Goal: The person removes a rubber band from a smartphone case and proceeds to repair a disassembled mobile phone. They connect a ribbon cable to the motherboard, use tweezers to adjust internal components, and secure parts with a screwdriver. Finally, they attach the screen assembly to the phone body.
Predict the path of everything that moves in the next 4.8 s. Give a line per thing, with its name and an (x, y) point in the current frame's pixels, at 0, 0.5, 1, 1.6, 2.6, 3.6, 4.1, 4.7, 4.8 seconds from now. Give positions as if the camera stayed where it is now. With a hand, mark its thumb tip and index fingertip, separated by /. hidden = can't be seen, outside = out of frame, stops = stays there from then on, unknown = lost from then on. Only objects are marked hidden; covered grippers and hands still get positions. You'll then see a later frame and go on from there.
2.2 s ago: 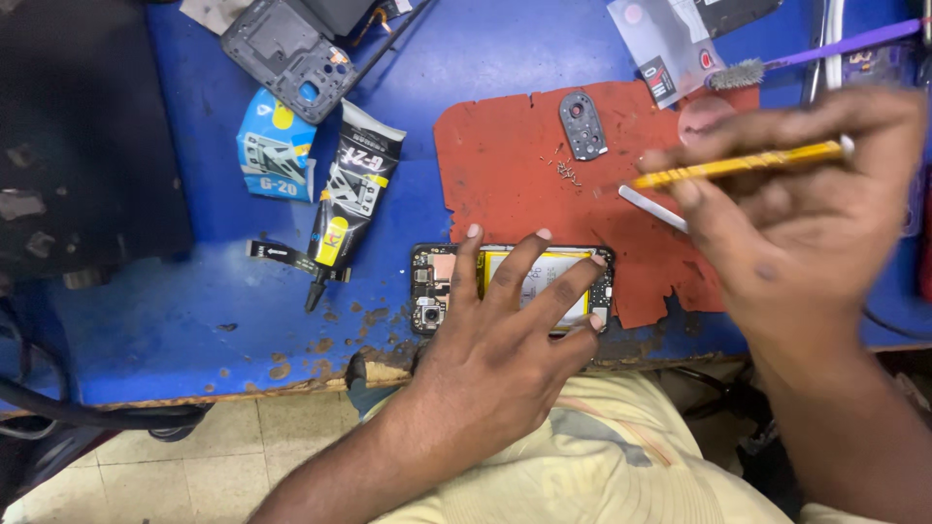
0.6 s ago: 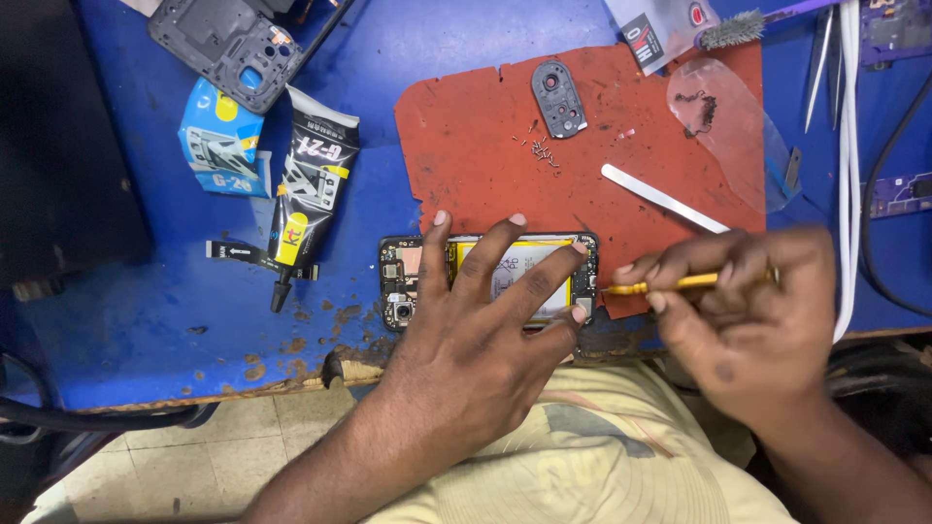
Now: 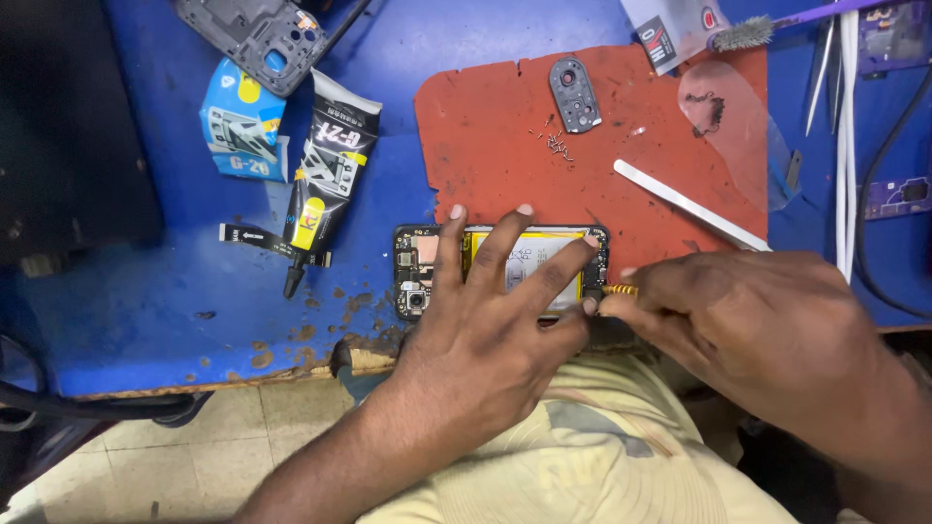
gold precision screwdriver: (626, 291) (630, 288) (628, 297) hidden (781, 261) stops
smartphone body with yellow-edged battery: (501, 272) (505, 270) (503, 275) (509, 273) (501, 310) (455, 333) (402, 368) (404, 379) (403, 378)
black phone rear housing frame: (280, 23) (280, 23) (280, 23) (280, 23) (280, 23) (280, 23) (280, 23) (275, 26) outside
left hand: (551, 357)/(568, 333) (539, 359)/(594, 327) (549, 365)/(568, 350) (551, 363)/(575, 345) (474, 371)/(455, 257) (458, 405)/(332, 243) (364, 453)/(282, 241) (367, 467)/(297, 236) (369, 470)/(299, 234)
right hand: (626, 331)/(650, 296) (631, 328)/(644, 296) (616, 337)/(639, 312) (625, 338)/(629, 303) (665, 276)/(688, 263) (551, 352)/(523, 326) (477, 148)/(426, 61) (400, 61)/outside (448, 76)/outside

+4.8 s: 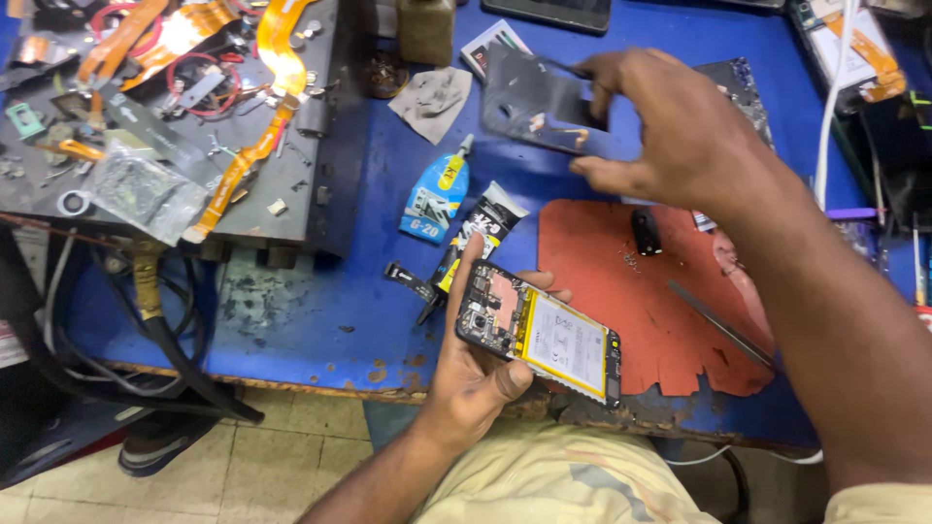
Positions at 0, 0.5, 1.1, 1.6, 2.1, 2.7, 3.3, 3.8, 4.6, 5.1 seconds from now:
smartphone body with yellow-edged battery: (540, 332) (552, 325) (567, 326) (579, 334) (581, 328) (585, 330) (587, 334) (590, 334) (599, 336) (600, 336)
black phone rear housing frame: (561, 108) (710, 150) (705, 197) (605, 304) (600, 289) (598, 291) (602, 295) (600, 296) (613, 302) (611, 302)
left hand: (526, 371)/(475, 236) (539, 360)/(483, 232) (560, 363)/(497, 234) (585, 356)/(514, 226) (582, 352)/(518, 224) (585, 353)/(521, 224) (585, 355)/(526, 226) (590, 359)/(527, 231) (601, 367)/(539, 225) (602, 370)/(541, 228)
right hand: (588, 169)/(604, 106) (709, 223)/(754, 208) (702, 263)/(700, 208) (622, 372)/(603, 316) (618, 354)/(599, 302) (620, 353)/(596, 307) (629, 354)/(593, 309) (620, 357)/(599, 311) (643, 364)/(609, 316) (641, 366)/(611, 316)

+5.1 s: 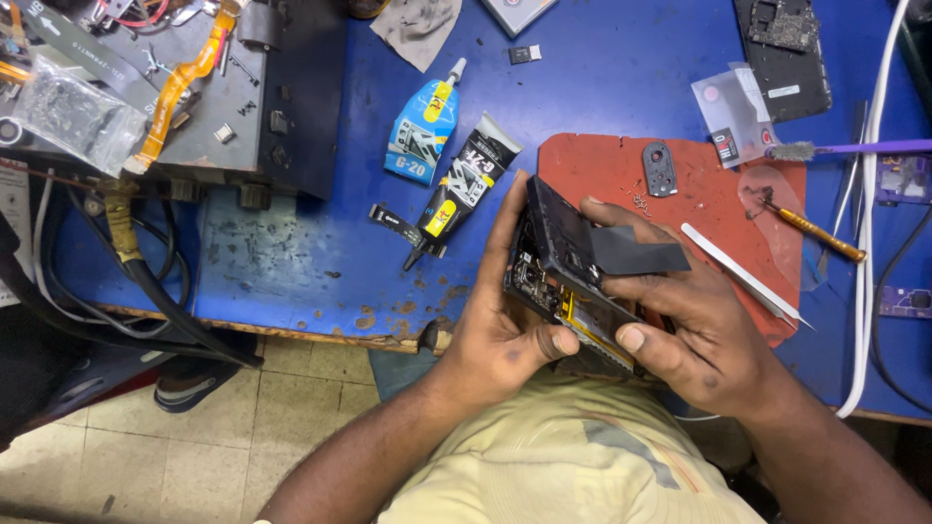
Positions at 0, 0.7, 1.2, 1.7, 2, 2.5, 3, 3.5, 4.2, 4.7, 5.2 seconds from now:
smartphone body with yellow-edged battery: (577, 307) (574, 307) (563, 289) (573, 278) (594, 269) (609, 281) (635, 296) (628, 260) (618, 249) (533, 229) (635, 301)
black phone rear housing frame: (593, 266) (584, 271) (579, 269) (577, 269) (594, 265) (609, 270) (636, 292) (630, 252) (623, 236) (537, 219) (639, 297)
left hand: (575, 347)/(513, 181) (569, 340)/(505, 178) (564, 331)/(491, 179) (577, 335)/(493, 180) (567, 284)/(513, 174) (576, 274)/(574, 250) (572, 296)/(604, 272) (577, 277)/(579, 234) (568, 282)/(568, 262) (548, 257)/(545, 220) (569, 274)/(605, 218)
right hand: (624, 338)/(593, 282) (605, 337)/(585, 277) (582, 353)/(572, 285) (582, 339)/(566, 278) (613, 322)/(630, 237) (646, 317)/(687, 241) (664, 304)/(708, 275) (646, 282)/(683, 239) (645, 284)/(672, 261) (621, 289)/(645, 268) (662, 324)/(702, 306)

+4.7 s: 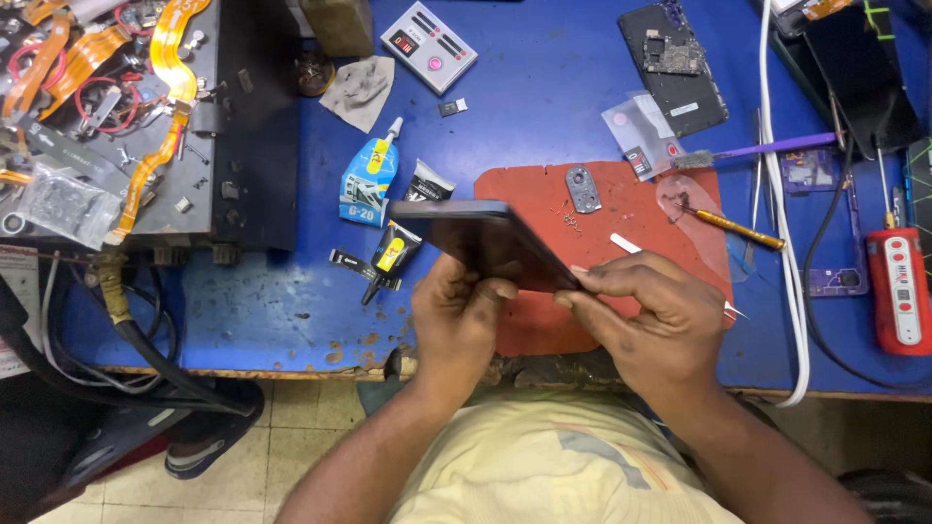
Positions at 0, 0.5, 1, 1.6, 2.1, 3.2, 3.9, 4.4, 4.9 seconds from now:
smartphone body with yellow-edged battery: (492, 250) (553, 296) (563, 303) (551, 322) (538, 321) (554, 307) (564, 288) (565, 272) (546, 233)
black phone rear housing frame: (495, 242) (555, 293) (563, 299) (551, 312) (538, 313) (554, 300) (561, 283) (563, 268) (543, 228)
glossy black phone screen panel: (858, 76) (858, 76) (858, 76) (858, 76) (858, 76) (858, 76) (858, 76) (858, 76) outside
left hand: (511, 275)/(505, 242) (511, 283)/(514, 229) (539, 306)/(546, 284) (559, 332)/(548, 308) (544, 324)/(536, 307) (578, 323)/(586, 281) (582, 282)/(624, 234) (583, 258)/(612, 214) (568, 221)/(590, 171)
right hand: (571, 297)/(587, 276) (584, 317)/(597, 294) (588, 314)/(612, 280) (587, 318)/(616, 294) (597, 306)/(604, 299) (629, 290)/(638, 265) outside outside (886, 56)/(928, 8)

